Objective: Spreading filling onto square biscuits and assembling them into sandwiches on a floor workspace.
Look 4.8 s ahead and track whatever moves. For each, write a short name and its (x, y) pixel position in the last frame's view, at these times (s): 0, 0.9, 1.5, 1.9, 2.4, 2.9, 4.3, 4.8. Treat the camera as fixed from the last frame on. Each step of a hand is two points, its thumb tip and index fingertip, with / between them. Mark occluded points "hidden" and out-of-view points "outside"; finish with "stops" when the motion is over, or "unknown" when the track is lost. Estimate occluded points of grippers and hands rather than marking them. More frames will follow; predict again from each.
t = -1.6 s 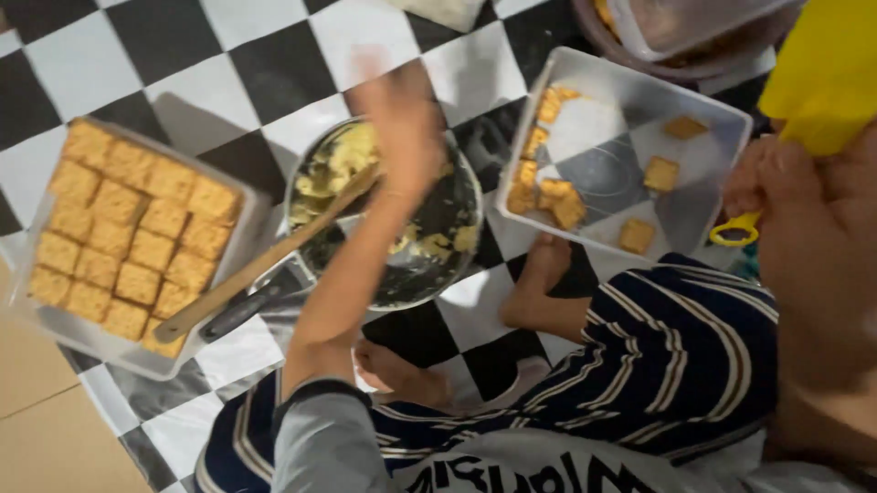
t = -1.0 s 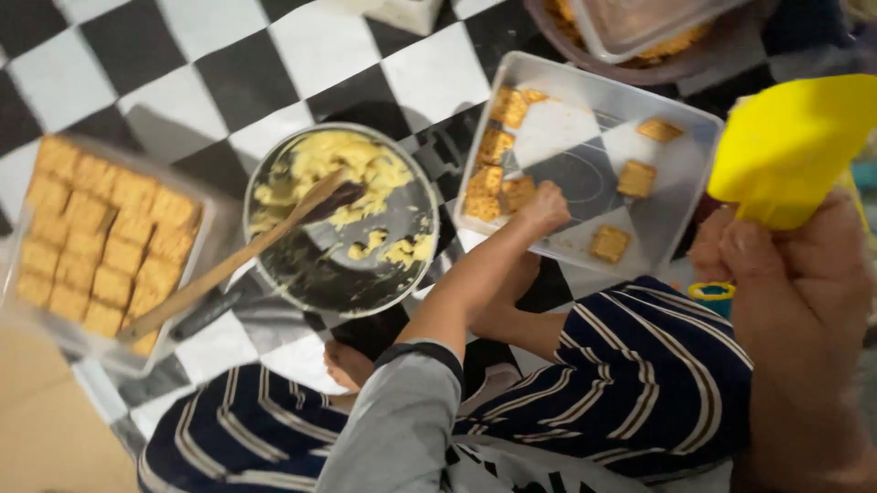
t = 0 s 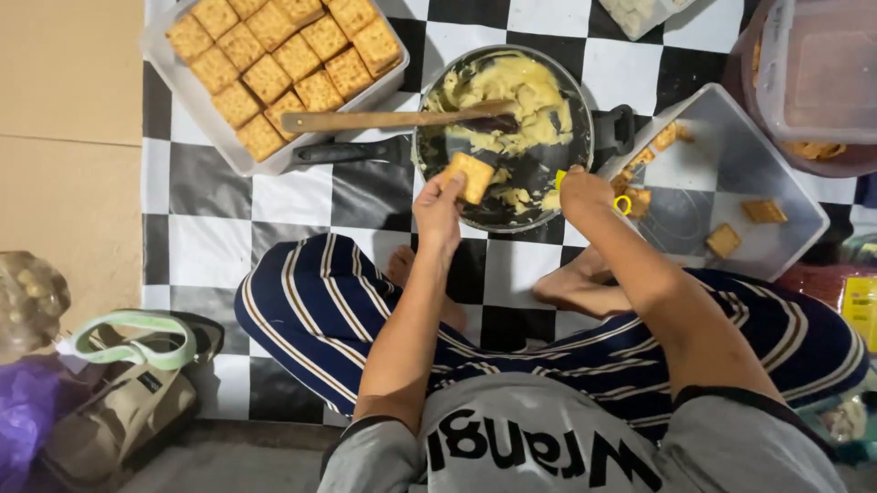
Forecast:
yellow plastic spatula: (582, 189) (530, 153) (520, 168) (533, 192) (466, 190) (489, 139) (536, 110) (481, 182)
square biscuit: (469, 177) (411, 165) (412, 175) (419, 182) (412, 185) (402, 160) (426, 158) (394, 131)
left hand: (458, 178)/(453, 175) (409, 179)/(398, 175) (412, 187)/(402, 185) (416, 193)/(410, 193) (407, 193)/(404, 193) (405, 166)/(395, 159) (438, 175)/(432, 126) (406, 184)/(397, 130)
right hand: (576, 189)/(580, 186) (500, 180)/(499, 181) (524, 183)/(521, 177) (535, 197)/(539, 199) (464, 190)/(475, 190) (490, 142)/(494, 146) (556, 131)/(564, 128) (487, 187)/(497, 187)

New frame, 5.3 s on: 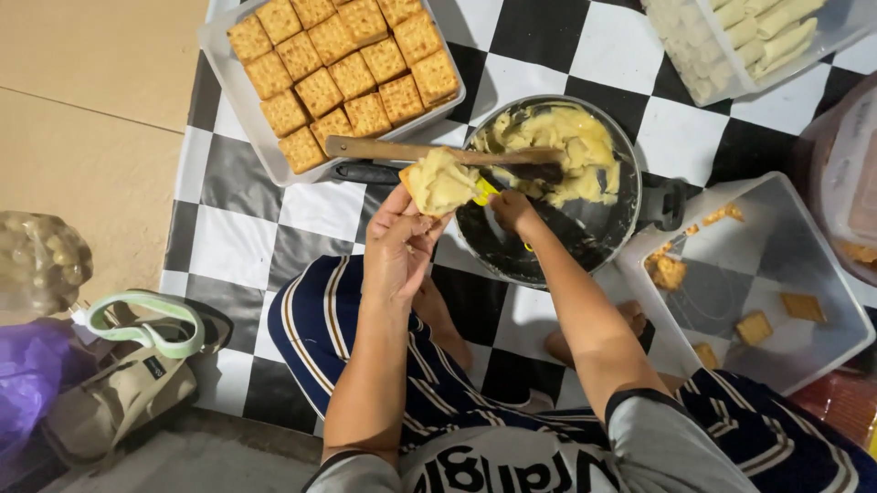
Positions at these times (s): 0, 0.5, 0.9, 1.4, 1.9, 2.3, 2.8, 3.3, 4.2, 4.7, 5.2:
yellow plastic spatula: (492, 199) (556, 209) (596, 284) (542, 247) (569, 268) (569, 268) (569, 268) (569, 268) (569, 268) (569, 268) (550, 246)
square biscuit: (433, 186) (472, 183) (520, 213) (487, 202) (513, 190) (538, 206) (537, 221) (547, 231) (547, 240) stops
square biscuit: (669, 271) (669, 271) (669, 271) (669, 271) (653, 264) (701, 262) (584, 248) (555, 259) (549, 263) stops
left hand: (430, 224)/(421, 167) (463, 220)/(461, 166) (499, 245)/(511, 190) (477, 235)/(482, 181) (488, 236)/(506, 174) (516, 244)/(534, 185) (520, 225)/(536, 205) (565, 279)/(547, 221) (567, 277)/(549, 237) (563, 276)/(544, 241) (568, 300)/(545, 233)
right hand: (493, 194)/(492, 213) (577, 206)/(577, 187) (604, 256)/(601, 248) (537, 249)/(543, 233) (650, 270)/(670, 273) (694, 267)/(701, 276) (602, 250)/(611, 248) (562, 277)/(594, 208) (551, 274)/(571, 241) stops

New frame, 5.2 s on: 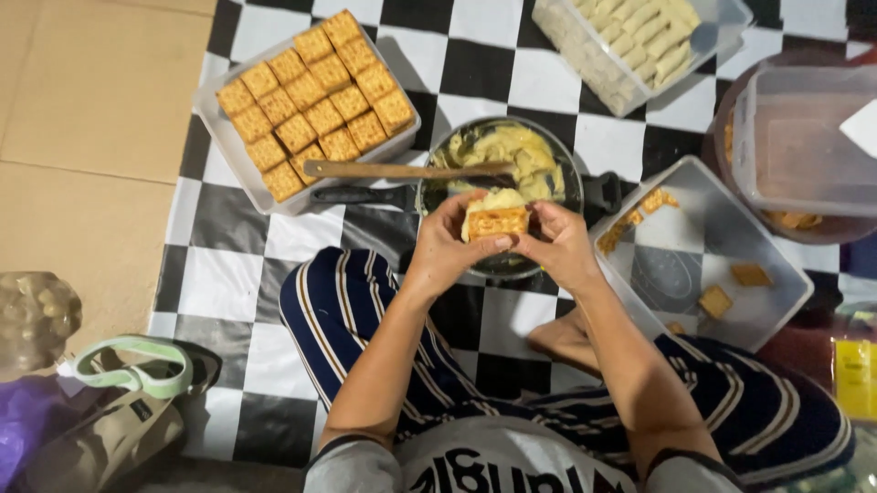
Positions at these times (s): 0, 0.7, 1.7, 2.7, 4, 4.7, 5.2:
yellow plastic spatula: (514, 242) (500, 237) (544, 178) (517, 205) (535, 197) stops
square biscuit: (493, 210) (453, 203) (466, 193) (472, 208) (476, 202) stops
square biscuit: (497, 223) (461, 210) (470, 203) (474, 215) (480, 211) stops
left hand: (516, 244)/(491, 199) (480, 210)/(464, 205) (478, 207)/(461, 186) (486, 212)/(477, 187) (486, 223)/(465, 173) (487, 219)/(478, 199) (485, 218)/(477, 196)
right hand: (502, 243)/(514, 214) (514, 246)/(516, 230) (544, 217)/(556, 199) (519, 216)/(545, 220) (532, 207)/(553, 221) (535, 210)/(557, 215) (537, 207)/(560, 208)

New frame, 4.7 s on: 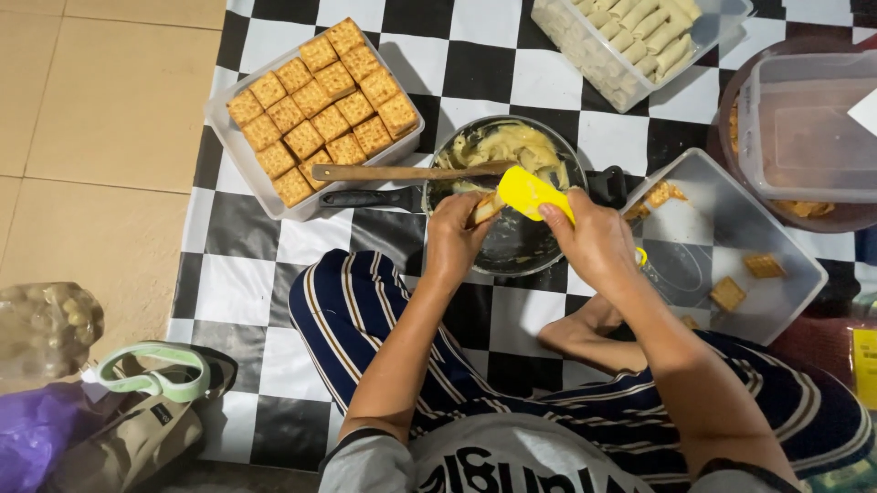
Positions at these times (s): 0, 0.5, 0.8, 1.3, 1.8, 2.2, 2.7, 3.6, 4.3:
yellow plastic spatula: (541, 199) (544, 196) (567, 207) (534, 209) (550, 198) (576, 232) (552, 207) (576, 250) (524, 212)
square biscuit: (484, 207) (487, 203) (470, 193) (482, 209) (493, 206) (482, 194) (492, 204) (484, 201) (484, 213)
square biscuit: (488, 214) (491, 210) (470, 202) (486, 215) (497, 213) (484, 204) (496, 211) (478, 206) (486, 218)
left hand: (496, 220)/(487, 200) (494, 219)/(485, 197) (488, 206)/(466, 191) (499, 211)/(489, 192) (500, 218)/(492, 202) (494, 206)/(481, 198) (500, 213)/(489, 201) (502, 215)/(476, 198) (499, 218)/(494, 194)
right hand: (544, 209)/(566, 214) (546, 207)/(568, 207) (564, 210)/(577, 223) (535, 214)/(560, 220) (555, 206)/(575, 206) (580, 234)/(593, 244) (549, 213)/(575, 208) (582, 252)/(591, 263) (528, 218)/(550, 227)

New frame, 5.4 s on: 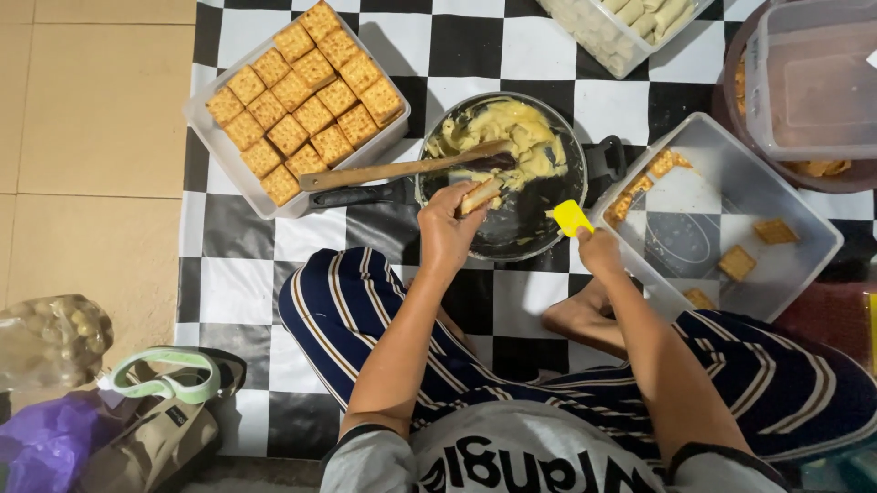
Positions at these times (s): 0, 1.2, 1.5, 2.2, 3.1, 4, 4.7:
yellow plastic spatula: (575, 222) (576, 223) (576, 187) (526, 193) (578, 220) (570, 201) (531, 193)
left hand: (486, 203)/(473, 184) (485, 200)/(453, 175) (488, 208)/(470, 184) (499, 209)/(488, 190) (491, 201)/(476, 188) (493, 199)/(474, 189) (497, 205)/(483, 186)
right hand: (580, 226)/(591, 238) (582, 226)/(593, 240) (582, 191)/(602, 194) (533, 196)/(552, 208) (585, 229)/(593, 238) (575, 205)/(586, 212) (529, 202)/(553, 203)

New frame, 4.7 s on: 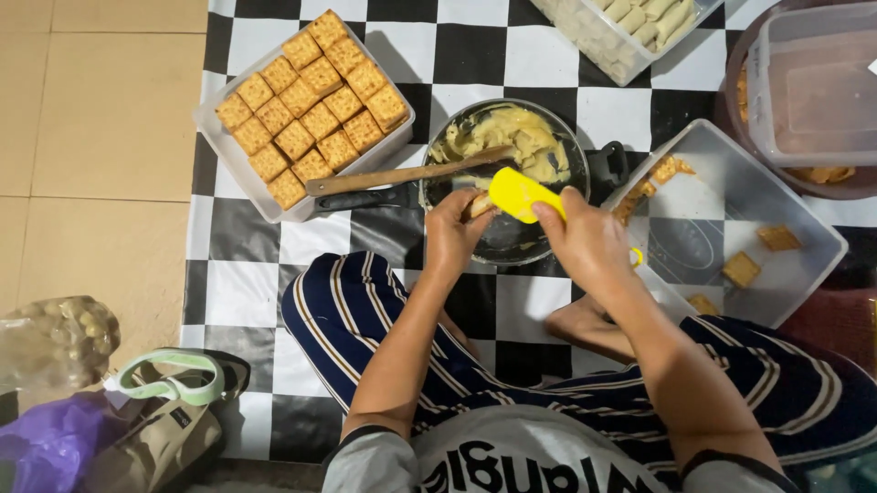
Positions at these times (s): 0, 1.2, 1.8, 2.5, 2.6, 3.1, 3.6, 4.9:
yellow plastic spatula: (533, 200) (617, 228) (547, 188) (575, 190) (542, 197) (550, 192) (581, 221) hidden
square biscuit: (480, 203) (480, 195) (487, 197) (485, 199) (483, 199) (492, 202) (457, 184) hidden
square biscuit: (484, 210) (483, 203) (489, 206) (488, 206) (485, 206) (496, 207) (447, 189) (348, 113)
left hand: (499, 211)/(486, 193) (488, 206)/(472, 191) (492, 211)/(481, 195) (495, 210)/(483, 190) (495, 211)/(483, 191) (496, 215)/(486, 194) (443, 184)/(450, 181) (342, 109)/(332, 121)
right hand: (531, 208)/(555, 210) (627, 227)/(638, 239) (548, 193)/(574, 203) (575, 196)/(600, 206) (544, 206)/(570, 207) (550, 201)/(572, 207) (585, 226)/(593, 240) unknown

